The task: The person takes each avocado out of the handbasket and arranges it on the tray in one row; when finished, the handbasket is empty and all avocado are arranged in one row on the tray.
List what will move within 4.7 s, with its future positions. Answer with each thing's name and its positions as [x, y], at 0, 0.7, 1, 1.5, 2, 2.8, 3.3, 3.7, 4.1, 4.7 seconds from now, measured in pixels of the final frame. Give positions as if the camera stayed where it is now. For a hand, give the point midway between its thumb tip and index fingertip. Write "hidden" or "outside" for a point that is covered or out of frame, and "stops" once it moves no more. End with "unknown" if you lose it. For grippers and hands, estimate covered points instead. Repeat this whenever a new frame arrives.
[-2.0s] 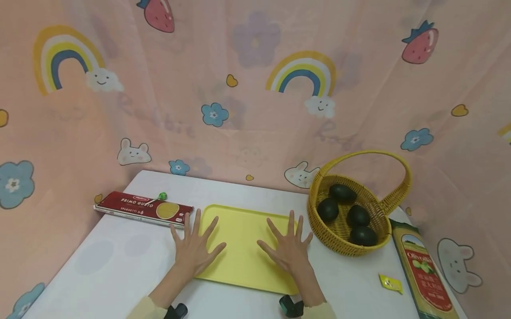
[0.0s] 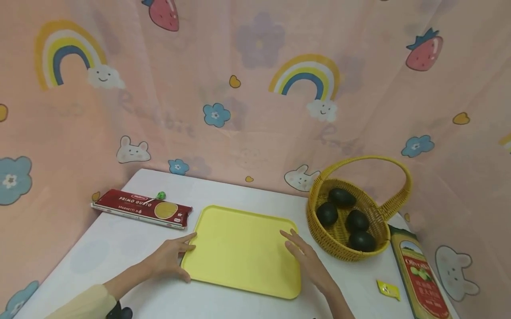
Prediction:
right hand: [290, 234] [316, 230] [323, 228] [338, 219] [341, 209] stops

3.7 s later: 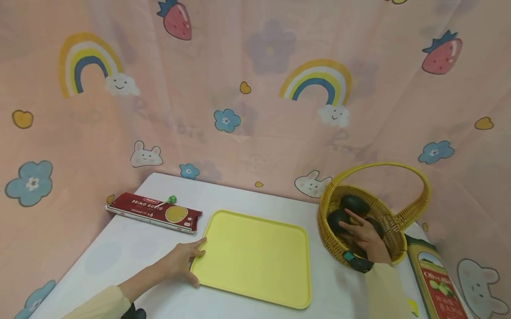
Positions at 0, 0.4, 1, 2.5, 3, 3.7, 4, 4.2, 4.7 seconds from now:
dark green avocado: [338, 222] [338, 222] [338, 220] [340, 218] [335, 222] [309, 226] [300, 228] [294, 230] [283, 233]
right hand: [350, 216] [348, 215] [350, 214] [353, 215] [348, 218] [322, 224] [312, 226] [307, 227] [296, 231]

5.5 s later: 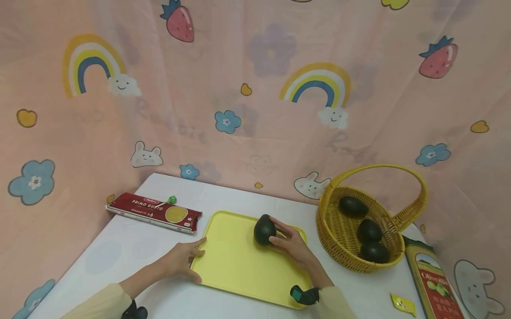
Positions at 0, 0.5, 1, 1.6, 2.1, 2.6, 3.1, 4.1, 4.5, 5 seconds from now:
dark green avocado: [264, 230] [251, 227] [240, 222] [224, 219] [220, 217] stops
right hand: [277, 227] [264, 223] [253, 219] [236, 215] [231, 212] [232, 211] [235, 213] [249, 213] [268, 224] [291, 233]

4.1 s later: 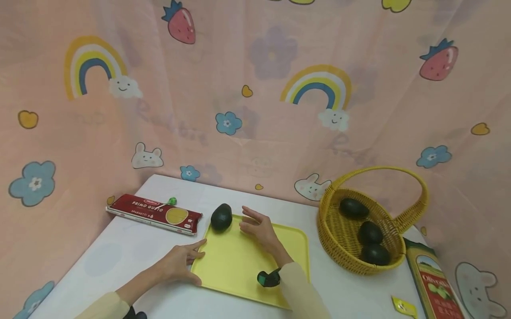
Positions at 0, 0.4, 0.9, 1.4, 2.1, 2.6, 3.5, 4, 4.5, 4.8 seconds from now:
dark green avocado: [375, 254] [375, 254] [375, 254] [375, 254] [375, 254] [375, 254] [348, 237] [343, 235] [344, 233] [349, 237]
right hand: [250, 215] [269, 225] [292, 235] [325, 234] [369, 232] [390, 232] [367, 225] [358, 219] stops

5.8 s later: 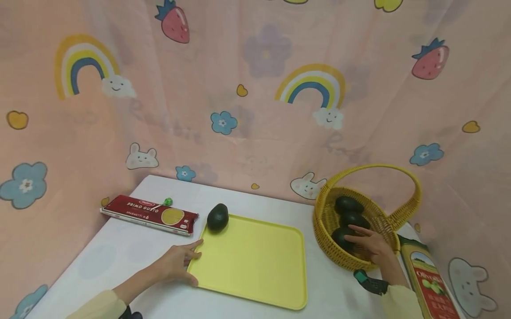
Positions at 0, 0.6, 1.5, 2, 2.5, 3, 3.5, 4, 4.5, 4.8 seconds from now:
dark green avocado: [345, 238] [342, 237] [342, 234] [342, 232] [343, 230] [344, 225] [337, 225] [322, 224] [301, 223] [289, 223]
right hand: [351, 232] [347, 232] [349, 227] [351, 225] [355, 223] [357, 221] [349, 220] [334, 221] [314, 221] [302, 220]

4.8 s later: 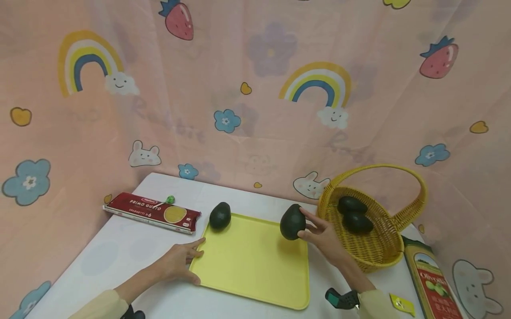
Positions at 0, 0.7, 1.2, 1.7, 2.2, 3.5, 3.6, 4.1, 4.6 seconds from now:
dark green avocado: [292, 222] [281, 220] [274, 222] [262, 223] [247, 220] [239, 218] stops
right hand: [305, 220] [294, 216] [286, 217] [272, 216] [257, 214] [256, 212] [258, 213] [275, 211] [299, 214]

